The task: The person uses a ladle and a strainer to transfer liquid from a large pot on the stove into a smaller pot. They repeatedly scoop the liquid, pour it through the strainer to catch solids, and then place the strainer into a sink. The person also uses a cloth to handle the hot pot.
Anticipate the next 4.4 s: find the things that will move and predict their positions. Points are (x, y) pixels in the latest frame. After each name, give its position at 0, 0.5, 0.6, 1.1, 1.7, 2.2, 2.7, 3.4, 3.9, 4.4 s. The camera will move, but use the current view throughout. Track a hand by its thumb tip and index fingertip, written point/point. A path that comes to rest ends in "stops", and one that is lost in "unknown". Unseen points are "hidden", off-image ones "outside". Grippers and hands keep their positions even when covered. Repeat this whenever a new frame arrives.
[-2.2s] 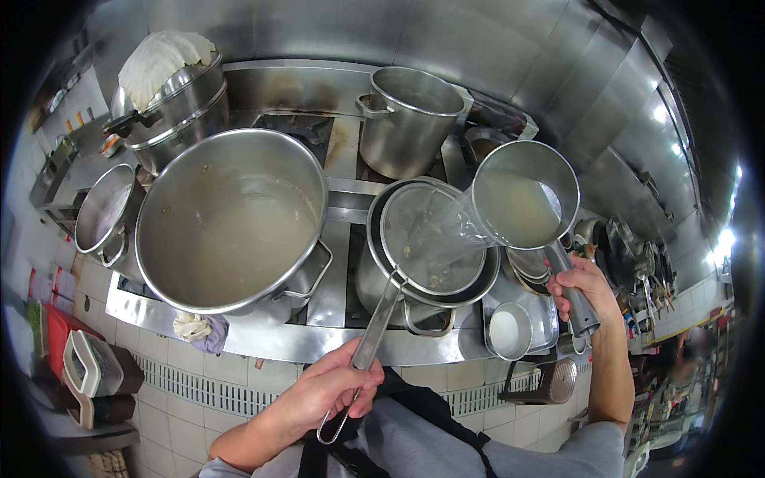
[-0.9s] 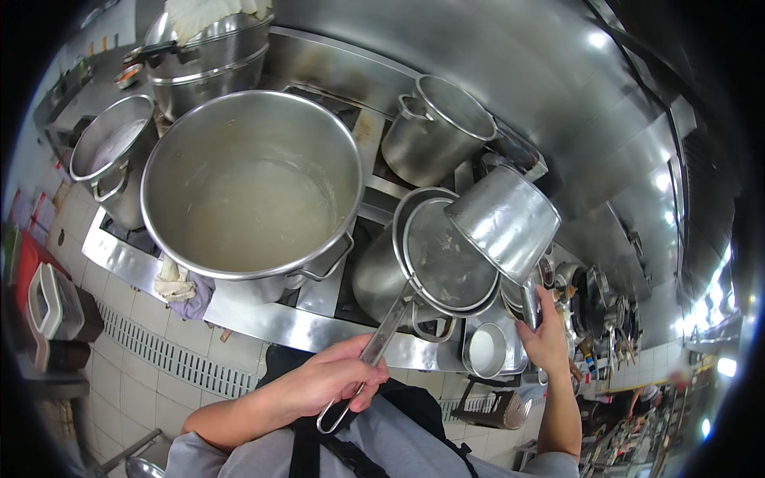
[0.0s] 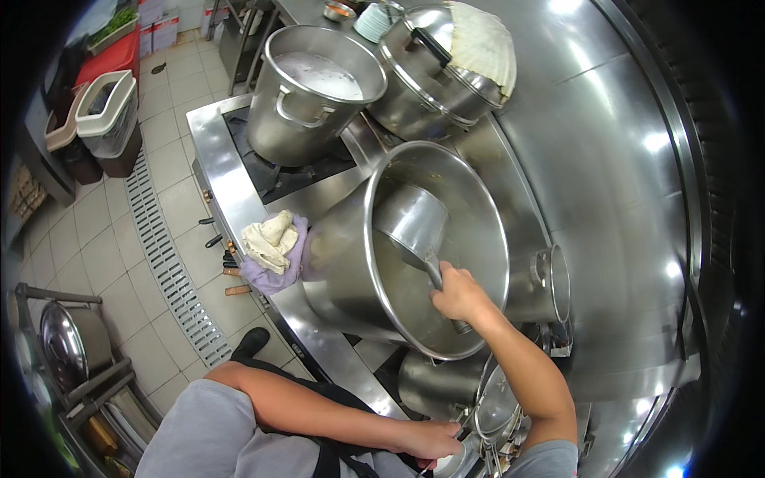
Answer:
large metal ladle: (410, 223) (394, 237) (400, 233) (420, 217) (530, 259) (571, 377) (562, 411) (559, 408) (551, 403) (547, 399)
long-handled mesh strainer: (497, 400) (492, 401) (492, 399) (491, 404) (503, 404) (527, 408) (532, 402) stops
left hand: (455, 449)/(456, 446) (461, 437)/(456, 437) (464, 437)/(458, 438) (468, 431)/(460, 434) (464, 438)/(464, 435) (461, 443)/(460, 440) (456, 452)/(457, 449) stops
right hand: (438, 291)/(446, 274) (415, 285)/(414, 288) (425, 281)/(415, 284) (478, 290)/(439, 279) (566, 363)/(532, 333) (564, 443)/(551, 423) (554, 462)/(543, 450) (544, 457)/(539, 451) (525, 457)/(526, 452) (512, 458)/(526, 437)

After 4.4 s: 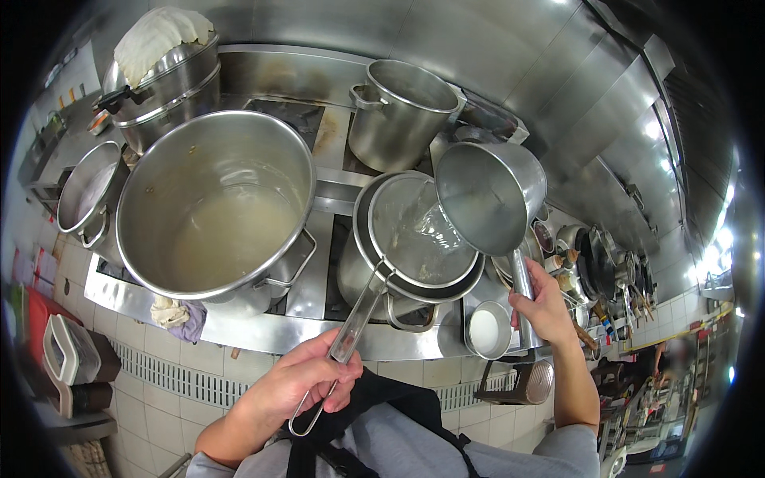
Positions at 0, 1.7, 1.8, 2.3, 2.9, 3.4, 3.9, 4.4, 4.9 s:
large metal ladle: (490, 200) (235, 221) (238, 233) (193, 230) (165, 211) (206, 152) (465, 192) (514, 209) (511, 203)
long-handled mesh strainer: (422, 232) (378, 241) (376, 243) (376, 266) (391, 290) (383, 256) (393, 255) (405, 248) (401, 241)
left hand: (349, 369)/(357, 364) (377, 339)/(392, 335) (376, 337)/(391, 336) (379, 333)/(391, 333) (395, 338)/(399, 343) (378, 356)/(384, 348) (359, 375)/(361, 370) (357, 374)/(363, 366) (354, 372)/(360, 364)
right hand: (513, 299)/(513, 260) (279, 219)/(282, 205) (278, 239)/(286, 229) (228, 245)/(237, 251) (231, 208)/(212, 230) (362, 206)/(276, 208) (549, 289)/(507, 268) (567, 285)/(547, 274) (556, 284)/(543, 271)

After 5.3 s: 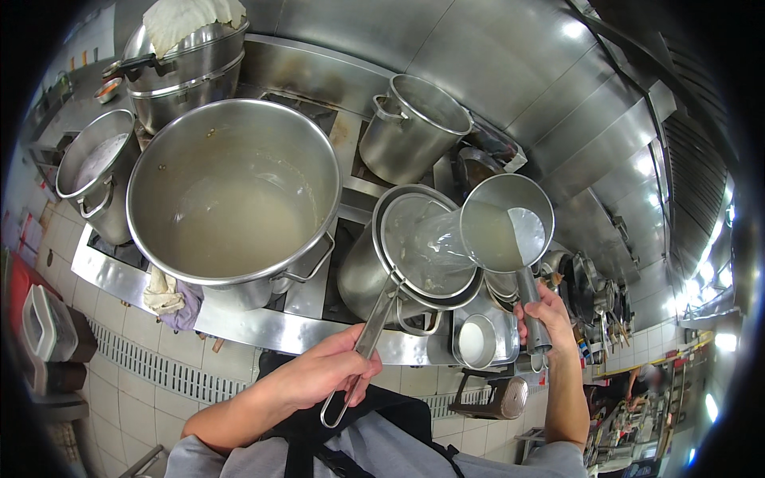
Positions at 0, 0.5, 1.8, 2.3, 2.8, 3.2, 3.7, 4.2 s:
large metal ladle: (507, 225) (493, 227) (210, 191) (242, 212) (213, 218) (183, 183) (282, 117) (486, 181)
long-handled mesh strainer: (428, 245) (430, 242) (411, 247) (400, 251) (402, 257) (416, 268) (431, 260) (448, 248)
left hand: (370, 366)/(376, 361) (371, 366)/(376, 361) (397, 348)/(408, 337) (391, 333)/(397, 336) (400, 328)/(405, 336) (410, 329)/(411, 333) (394, 346)/(399, 339) (395, 362)/(396, 359)
right hand: (528, 307)/(523, 291) (504, 327)/(511, 285) (298, 175)/(264, 160) (298, 211)/(279, 200) (254, 233)/(257, 237) (253, 200)/(244, 200) (407, 198)/(370, 183) (542, 268)/(523, 252)

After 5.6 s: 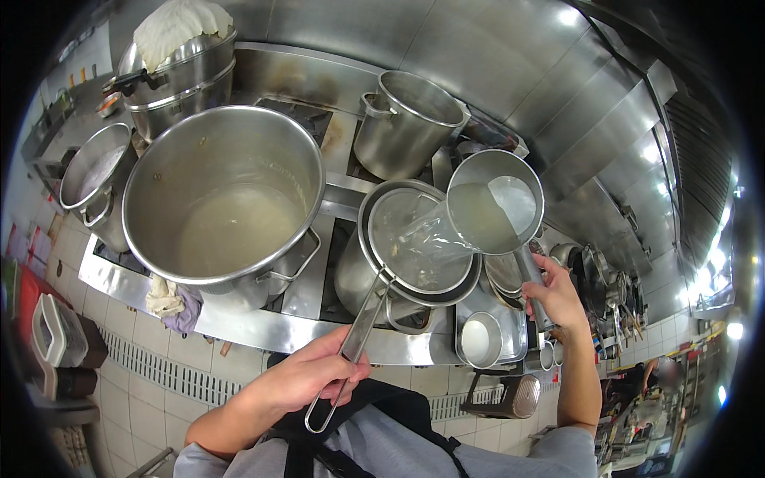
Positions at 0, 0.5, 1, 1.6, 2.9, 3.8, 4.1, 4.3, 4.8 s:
large metal ladle: (495, 203) (490, 209) (499, 183) (220, 189) (173, 195) (396, 131) (482, 179) (498, 197) (509, 201)
long-handled mesh strainer: (421, 240) (412, 238) (403, 240) (392, 244) (388, 269) (403, 242) (414, 238) (418, 237) (425, 239)
left hand: (357, 370)/(365, 363) (354, 374)/(362, 364) (365, 367)/(373, 356) (381, 352)/(394, 339) (390, 336)/(393, 339) (356, 358)/(362, 350) (355, 362)/(363, 351) (354, 364)/(361, 354) (349, 367)/(361, 356)
right hand: (525, 288)/(530, 258) (511, 305)/(523, 268) (514, 287)/(529, 247) (311, 175)/(274, 159) (215, 202)/(216, 207) (500, 237)/(462, 209) (532, 279)/(514, 250) (539, 290)/(527, 260) (537, 292)/(540, 258)

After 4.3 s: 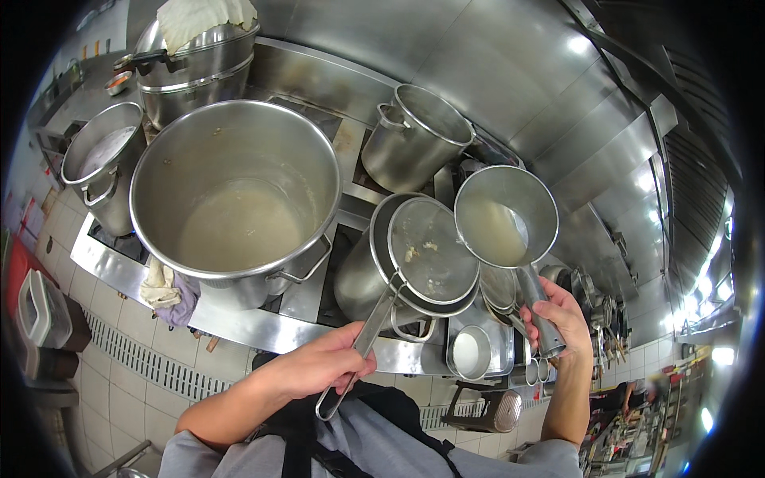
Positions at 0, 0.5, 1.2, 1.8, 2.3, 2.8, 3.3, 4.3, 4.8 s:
large metal ladle: (506, 217) (513, 221) (494, 226) (496, 212) (261, 128) (242, 204) (270, 233) (279, 125) (479, 185)
long-handled mesh strainer: (434, 250) (440, 252) (437, 248) (432, 244) (410, 251) (397, 268) (407, 280) (405, 262) (419, 243)
left hand: (366, 367)/(372, 358) (361, 369)/(373, 360) (354, 368)/(367, 354) (367, 361)/(371, 355) (387, 375)/(405, 347) (391, 361)/(402, 353) (410, 353)/(413, 354) (396, 351)/(398, 352) (361, 369)/(370, 359)
right hand: (537, 305)/(527, 278) (534, 308)/(537, 276) (507, 323)/(521, 285) (506, 317)/(523, 275) (345, 204)/(340, 156) (267, 228)/(270, 217) (238, 239)/(243, 223) (425, 164)/(403, 181) (539, 276)/(520, 243)

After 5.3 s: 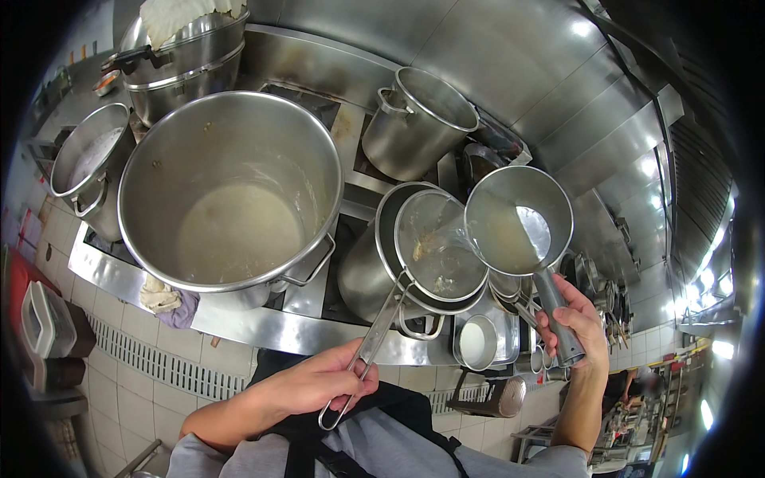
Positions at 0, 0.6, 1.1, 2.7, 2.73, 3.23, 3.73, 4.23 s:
large metal ladle: (519, 221) (518, 216) (512, 221) (249, 226) (246, 225) (189, 187) (235, 107) (486, 176)
long-handled mesh strainer: (440, 246) (440, 248) (443, 248) (388, 263) (388, 265) (383, 284) (407, 261) (432, 251)
left hand: (364, 387)/(376, 373) (367, 391)/(384, 371) (361, 393)/(380, 371) (386, 363)/(396, 356) (387, 363)/(396, 357) (397, 357)/(394, 361) (386, 370)/(389, 362) (364, 389)/(391, 365)
right hand: (560, 312)/(550, 274) (545, 314)/(550, 271) (520, 327)/(537, 283) (295, 242)/(278, 227) (287, 250)/(275, 235) (226, 206)/(229, 201) (368, 158)/(328, 142) (545, 300)/(526, 246)

